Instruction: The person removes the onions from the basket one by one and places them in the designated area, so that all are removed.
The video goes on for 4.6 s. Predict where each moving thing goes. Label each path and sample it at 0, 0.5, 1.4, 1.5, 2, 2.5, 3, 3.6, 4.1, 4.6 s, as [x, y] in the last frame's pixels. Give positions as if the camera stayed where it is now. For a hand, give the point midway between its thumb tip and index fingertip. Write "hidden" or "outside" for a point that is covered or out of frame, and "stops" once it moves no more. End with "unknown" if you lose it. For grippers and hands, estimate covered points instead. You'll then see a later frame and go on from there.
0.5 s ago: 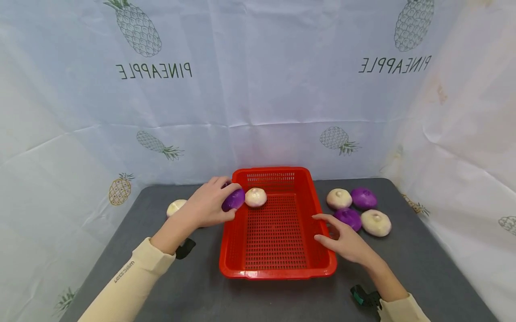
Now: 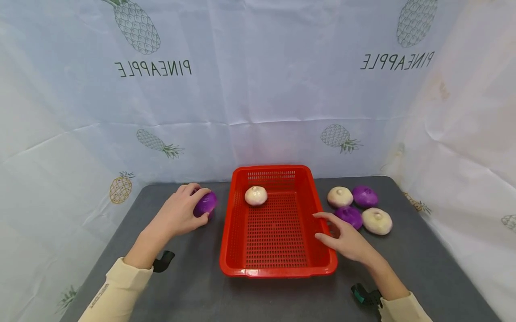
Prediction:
purple onion: [205, 204] [187, 216] [174, 229] [174, 229] [171, 229] stops
left hand: [206, 206] [188, 217] [177, 232] [176, 232] [173, 232] [177, 226] [189, 216] [213, 202] [235, 187] [254, 176]

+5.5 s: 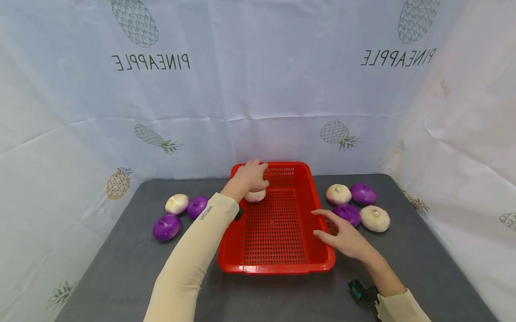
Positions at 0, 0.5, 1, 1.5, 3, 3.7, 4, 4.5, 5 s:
white onion: [255, 194] [256, 193] [258, 192] [259, 192] [242, 183] [216, 195] [204, 203] [196, 220] [197, 228]
left hand: [267, 176] [267, 185] [265, 186] [266, 187] [245, 188] [218, 199] [205, 206] [198, 224] [199, 233]

